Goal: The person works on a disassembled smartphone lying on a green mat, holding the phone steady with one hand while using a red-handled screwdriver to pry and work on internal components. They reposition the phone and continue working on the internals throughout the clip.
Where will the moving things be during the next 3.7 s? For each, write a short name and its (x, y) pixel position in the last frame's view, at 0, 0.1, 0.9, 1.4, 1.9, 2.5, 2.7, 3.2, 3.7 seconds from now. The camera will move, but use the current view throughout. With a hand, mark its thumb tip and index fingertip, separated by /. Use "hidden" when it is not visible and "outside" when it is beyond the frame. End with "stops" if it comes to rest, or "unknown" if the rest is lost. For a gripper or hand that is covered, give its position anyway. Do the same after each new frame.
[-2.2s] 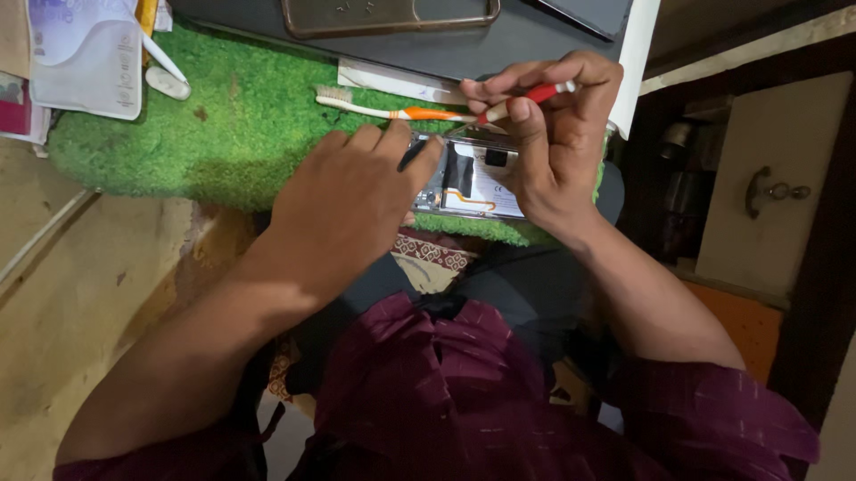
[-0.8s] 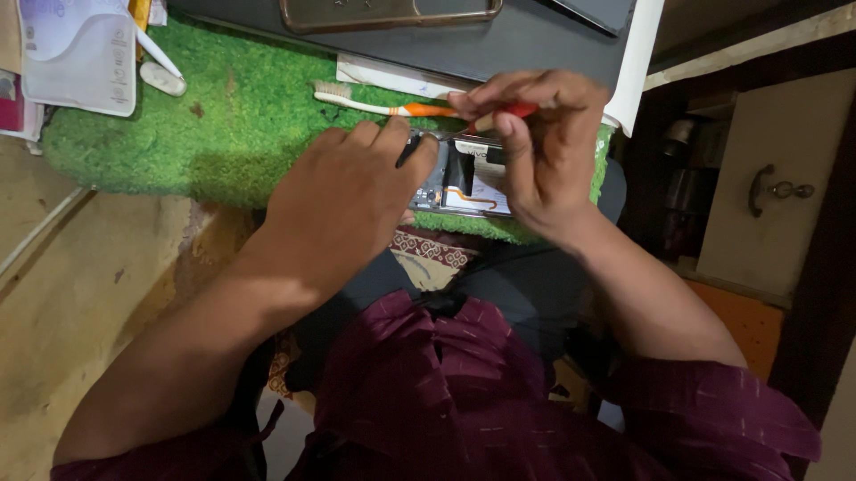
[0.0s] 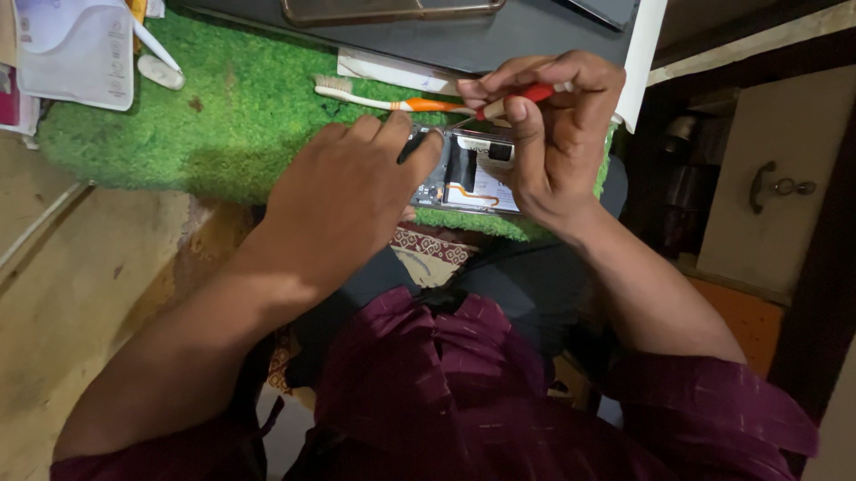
red-handled screwdriver: (514, 102) (514, 101) (516, 102) (512, 101) (499, 114) (462, 109) (464, 105) (462, 112) (465, 105)
left hand: (403, 199)/(431, 134) (405, 202)/(430, 133) (408, 198)/(432, 136) (407, 195)/(431, 135) (407, 188)/(423, 127) (417, 213)/(411, 127) (414, 211)/(404, 127) stops
right hand: (515, 100)/(541, 75) (519, 99)/(543, 77) (519, 100)/(543, 75) (517, 96)/(540, 68) (485, 116)/(500, 84) (451, 103)/(450, 73) (470, 105)/(458, 61) (464, 103)/(451, 70) (450, 112)/(446, 75)

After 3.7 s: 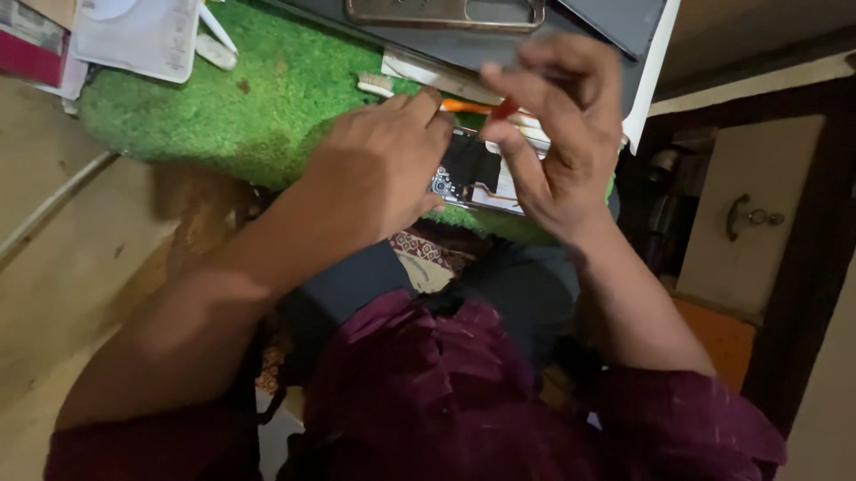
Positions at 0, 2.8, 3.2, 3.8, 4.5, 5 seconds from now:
red-handled screwdriver: (504, 110) hidden (516, 41) (492, 223) (505, 232) (593, 173)
disassembled smartphone: (490, 171) (509, 173) (508, 173) (507, 158) (505, 162) (502, 169)
left hand: (432, 205)/(431, 132) (436, 198)/(428, 129) (432, 198)/(433, 110) (421, 229)/(449, 168) (407, 243)/(458, 185) (396, 243)/(460, 190)

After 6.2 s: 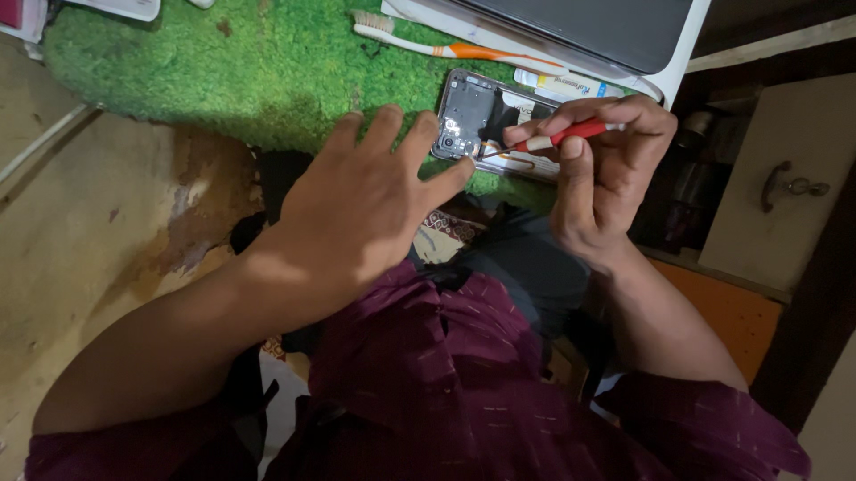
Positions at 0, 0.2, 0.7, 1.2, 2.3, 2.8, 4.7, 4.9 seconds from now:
red-handled screwdriver: (552, 138) (552, 138) (549, 140) (499, 163) (490, 165) (510, 152) hidden (520, 41)
left hand: (401, 197)/(463, 159) (403, 198)/(465, 159) (404, 197)/(467, 158) (410, 198)/(463, 155) (387, 213)/(443, 149) (405, 207)/(445, 158) (401, 206)/(424, 153) (410, 182)/(418, 143)
right hand: (574, 134)/(605, 111) (574, 134)/(605, 111) (569, 138)/(602, 111) (505, 159)/(512, 143) (518, 160)/(505, 149) (512, 162)/(512, 144) outside (497, 35)/(492, 28)

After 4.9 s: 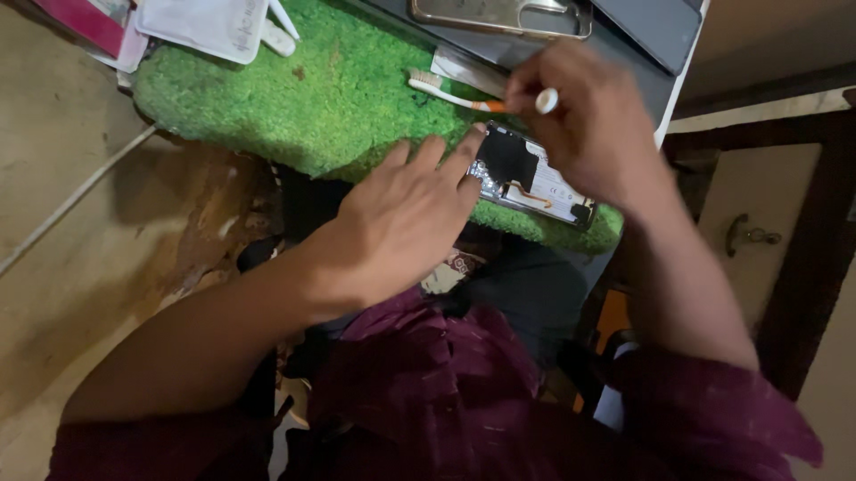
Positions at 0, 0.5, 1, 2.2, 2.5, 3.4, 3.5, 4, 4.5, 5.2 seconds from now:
red-handled screwdriver: (543, 102) (523, 136) (608, 100) (502, 147) (525, 135) (584, 159) (585, 163) (586, 158) (557, 144) (536, 135)
left hand: (438, 213)/(445, 180) (434, 210)/(443, 181) (428, 216)/(439, 183) (464, 210)/(460, 167) (466, 211)/(462, 165) (501, 147)/(505, 133) (506, 147)/(512, 137) (510, 150)/(511, 139) (480, 157)/(475, 137) (452, 175)/(456, 143)
right hand: (523, 95)/(520, 90) (500, 129)/(500, 119) (567, 107)/(563, 87) (502, 139)/(490, 117) (514, 136)/(515, 118) (522, 149)/(537, 137) (522, 149)/(537, 135) (518, 147)/(531, 135) (507, 133)/(512, 130) (504, 136)/(494, 124)

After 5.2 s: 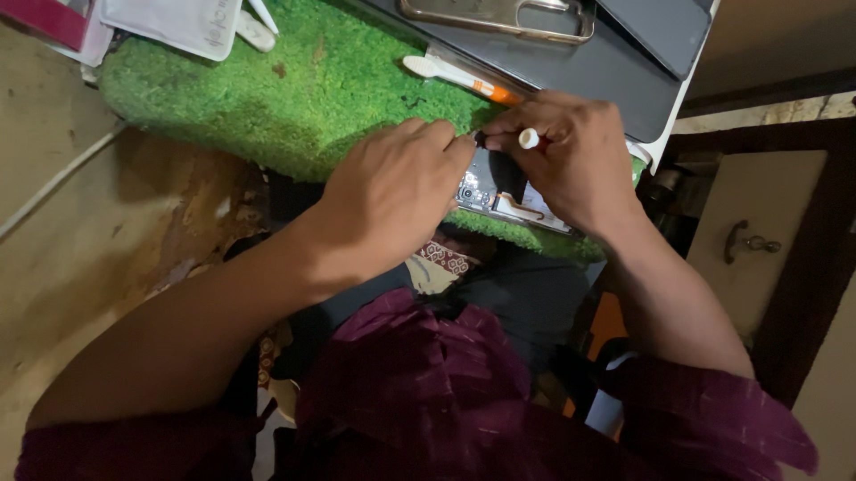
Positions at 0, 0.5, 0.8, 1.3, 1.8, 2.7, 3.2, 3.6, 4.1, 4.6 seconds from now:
red-handled screwdriver: (532, 139) (528, 141) (523, 144) (521, 144) (520, 145) (530, 139) (566, 100) (558, 95) stops
left hand: (443, 179)/(449, 145) (437, 179)/(464, 133) (436, 179)/(459, 139) (441, 180)/(461, 134) (443, 178)/(458, 142) (443, 179)/(460, 140) (438, 186)/(458, 144) (441, 189)/(462, 145) stops
right hand: (499, 139)/(489, 126) (500, 141)/(489, 126) (502, 144)/(490, 129) (500, 143)/(490, 130) (501, 143)/(490, 132) (510, 140)/(501, 108) (577, 94)/(612, 39) (570, 91)/(602, 45) (567, 91)/(600, 45) (563, 91)/(595, 44)

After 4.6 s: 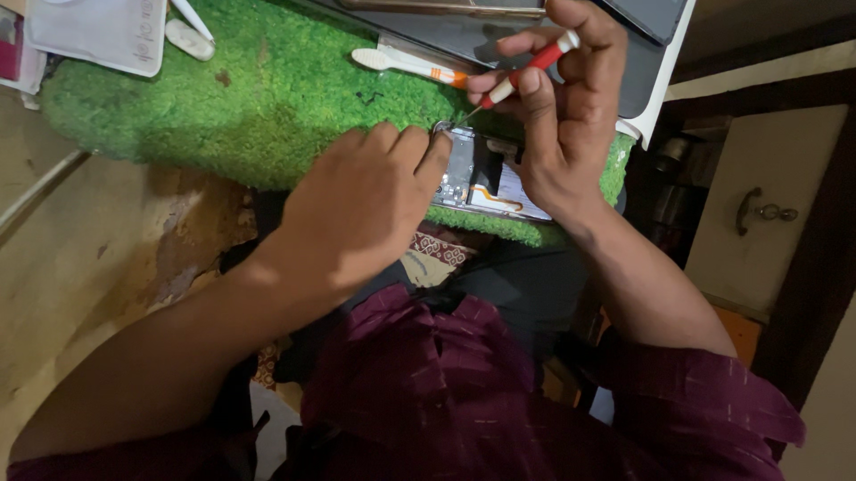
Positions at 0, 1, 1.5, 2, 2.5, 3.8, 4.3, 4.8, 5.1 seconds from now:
red-handled screwdriver: (522, 75) (521, 79) (508, 98) (470, 132) (479, 112) outside (553, 32) (531, 87) (519, 115)
disassembled smartphone: (494, 174) (490, 173) (489, 173) (486, 172) (489, 169) (512, 169) (513, 170) (512, 169) (504, 167)
left hand: (411, 182)/(436, 132) (408, 181)/(435, 133) (409, 178)/(431, 134) (432, 213)/(427, 112) (442, 217)/(432, 110) (449, 208)/(439, 102) (449, 203)/(446, 108) (452, 206)/(445, 102) (446, 207)/(442, 100)
right hand: (531, 71)/(560, 16) (527, 77)/(560, 23) (487, 98)/(512, 48) (470, 131)/(478, 92) (469, 126)/(474, 85) outside unknown

